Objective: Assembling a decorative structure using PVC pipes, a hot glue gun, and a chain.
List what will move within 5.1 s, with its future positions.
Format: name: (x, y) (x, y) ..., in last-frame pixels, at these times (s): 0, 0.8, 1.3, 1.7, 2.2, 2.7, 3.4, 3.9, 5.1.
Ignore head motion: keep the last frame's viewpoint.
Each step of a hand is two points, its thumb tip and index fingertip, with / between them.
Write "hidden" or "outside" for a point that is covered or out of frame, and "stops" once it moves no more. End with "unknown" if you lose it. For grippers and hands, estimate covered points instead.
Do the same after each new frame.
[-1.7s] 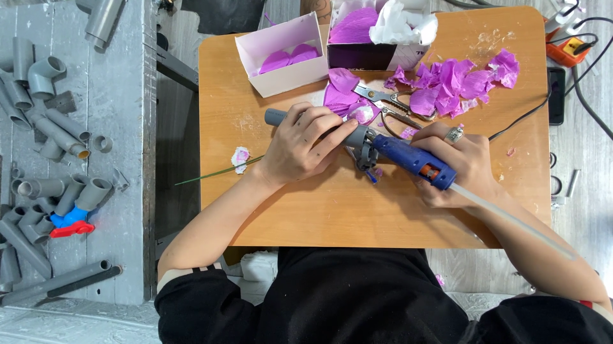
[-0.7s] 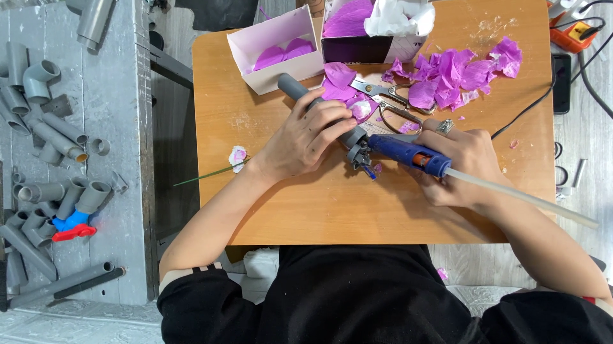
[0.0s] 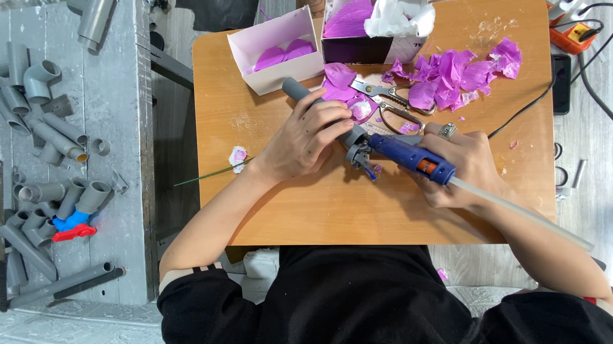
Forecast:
blue hot glue gun: (412, 159) (413, 158) (409, 163) (405, 163) (407, 162) (414, 163) (405, 158) (437, 148) (433, 148)
left hand: (335, 130)/(355, 119) (339, 131)/(354, 119) (348, 141)/(351, 125) (348, 149)/(348, 126) (340, 127)/(349, 122) (339, 126)/(346, 119) (334, 124)/(354, 123) (330, 118)/(343, 108) (303, 161)/(302, 122)
right hand: (404, 164)/(423, 161) (411, 167)/(417, 158) (407, 169)/(417, 164) (418, 169)/(423, 165) (414, 167)/(419, 163) (412, 168)/(413, 161) (409, 163)/(418, 162) (415, 154)/(422, 158) (414, 156)/(418, 157)

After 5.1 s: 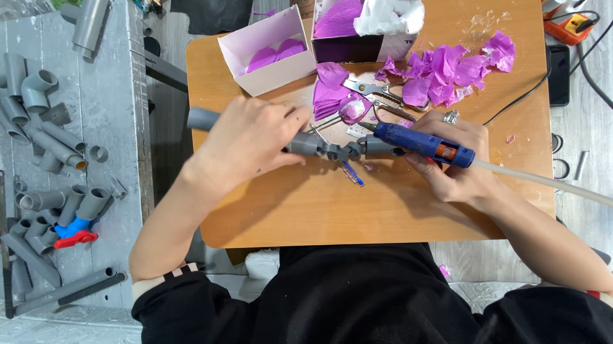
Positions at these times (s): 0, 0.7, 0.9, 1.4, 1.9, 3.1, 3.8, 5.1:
blue hot glue gun: (423, 144) (421, 148) (421, 148) (416, 147) (414, 148) (400, 153) (397, 155) (396, 162)
gray PVC pipes joined by a chain: (340, 151) (347, 135) (346, 135) (344, 135) (344, 135) (348, 137) stops
left hand: (296, 162)/(292, 124) (336, 146)/(309, 115) (337, 141)/(307, 119) (339, 140)/(304, 118) (342, 135)/(302, 119) (344, 146)/(315, 122) (347, 147)/(320, 124) (342, 168)/(320, 126)
right hand: (405, 153)/(409, 153) (403, 156)/(409, 157) (402, 157)/(408, 157) (399, 158)/(405, 156) (398, 159)/(404, 159) (388, 160)/(398, 158) (388, 165)/(405, 165) (392, 169)/(396, 159)

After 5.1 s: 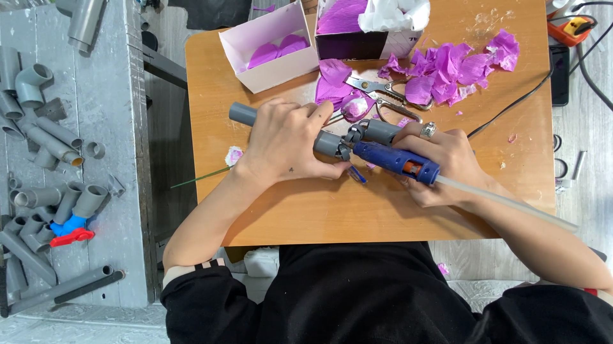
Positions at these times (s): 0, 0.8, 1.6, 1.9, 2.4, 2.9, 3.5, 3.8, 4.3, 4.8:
blue hot glue gun: (397, 161) (398, 159) (397, 161) (419, 152) (416, 153) (408, 147) (419, 141) (423, 140) (433, 141) (439, 137)
gray PVC pipes joined by a chain: (351, 138) (352, 140) (352, 140) (349, 143) (355, 131) (357, 132) (359, 130) (357, 132) (357, 138) (361, 146)
left hand: (342, 167)/(321, 124) (342, 169)/(322, 124) (348, 169)/(329, 122) (340, 161)/(312, 113) (320, 65)/(323, 74) (325, 84)/(329, 76) (347, 70)/(332, 73) (354, 75)/(334, 81) (345, 85)/(344, 97) (328, 105)/(341, 120)
right hand: (393, 168)/(397, 158) (397, 165)/(401, 157) (397, 169)/(400, 160) (401, 160)/(405, 155) (412, 163)/(411, 137) (407, 157)/(407, 133) (413, 154)/(411, 129) (413, 157)/(408, 135) (416, 159)/(413, 150) (425, 157)/(428, 155)

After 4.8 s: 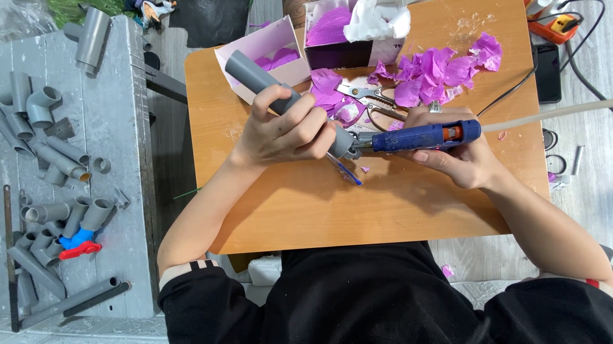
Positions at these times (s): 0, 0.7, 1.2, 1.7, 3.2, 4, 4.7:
blue hot glue gun: (425, 137) (427, 128) (444, 104) (538, 47) (441, 85) (432, 100) (535, 50)
gray PVC pipes joined by a chain: (351, 148) (339, 137) (337, 137) (331, 137) (300, 138) (297, 143) (300, 145)
left hand: (317, 111)/(330, 124) (321, 122)/(308, 99) (328, 122)/(297, 89) (315, 129)/(282, 101) (250, 145)/(252, 123) (269, 155)/(259, 112) (251, 146)/(257, 124)
right hand: (412, 156)/(417, 155) (404, 141)/(409, 132) (425, 119)/(427, 107) (519, 46)/(540, 44) (435, 98)/(450, 82) (444, 109)/(450, 88) (549, 71)/(553, 44)

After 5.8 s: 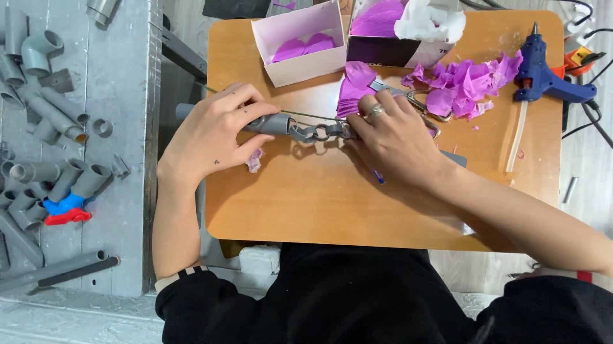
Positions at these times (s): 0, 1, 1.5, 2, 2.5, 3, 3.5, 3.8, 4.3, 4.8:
gray PVC pipes joined by a chain: (319, 132) (330, 135) (362, 121) (355, 128) (360, 107) (359, 115) (365, 117) (368, 117) (366, 130) (369, 104)
left hand: (263, 134)/(275, 111) (265, 133)/(276, 105) (283, 126)/(301, 113) (296, 106)/(285, 93) (264, 95)/(282, 87) (265, 91)/(285, 80) (284, 106)/(291, 81) (291, 106)/(294, 85) (300, 114)/(304, 88) (292, 122)/(304, 98)
right hand: (347, 139)/(351, 122) (378, 149)/(373, 118) (431, 104)/(469, 79) (416, 148)/(426, 119) (439, 110)/(447, 87) (424, 144)/(436, 106) (438, 124)/(458, 89) (442, 105)/(469, 77) (438, 121)/(449, 89) (457, 126)/(464, 92)

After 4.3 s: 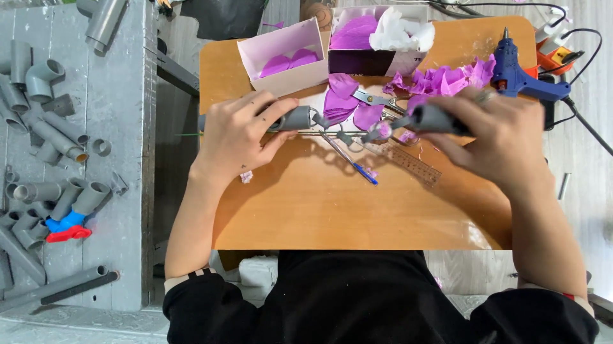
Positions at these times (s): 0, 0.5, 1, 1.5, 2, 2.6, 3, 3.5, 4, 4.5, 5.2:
gray PVC pipes joined by a chain: (356, 137) (358, 112) (366, 128) (362, 126) (350, 124) (343, 144) (346, 138) (341, 134) (339, 134) (334, 134) (322, 127)
left hand: (294, 123)/(296, 99) (286, 132)/(296, 109) (286, 129)/(295, 104) (291, 138)/(280, 108) (281, 129)/(275, 103) (276, 127)/(276, 103) (273, 124)/(278, 104) (269, 117)/(281, 98) (357, 203)/(360, 185) (363, 170)/(365, 163) (317, 155)/(309, 130)
right hand: (425, 126)/(433, 95) (445, 130)/(449, 98) (447, 149)/(453, 118) (457, 137)/(465, 116) (437, 137)/(445, 104) (426, 176)/(419, 149) (433, 166)/(424, 141) (419, 169)/(414, 138) (396, 184)/(402, 153) (368, 198)/(372, 160) (540, 99)/(534, 67)

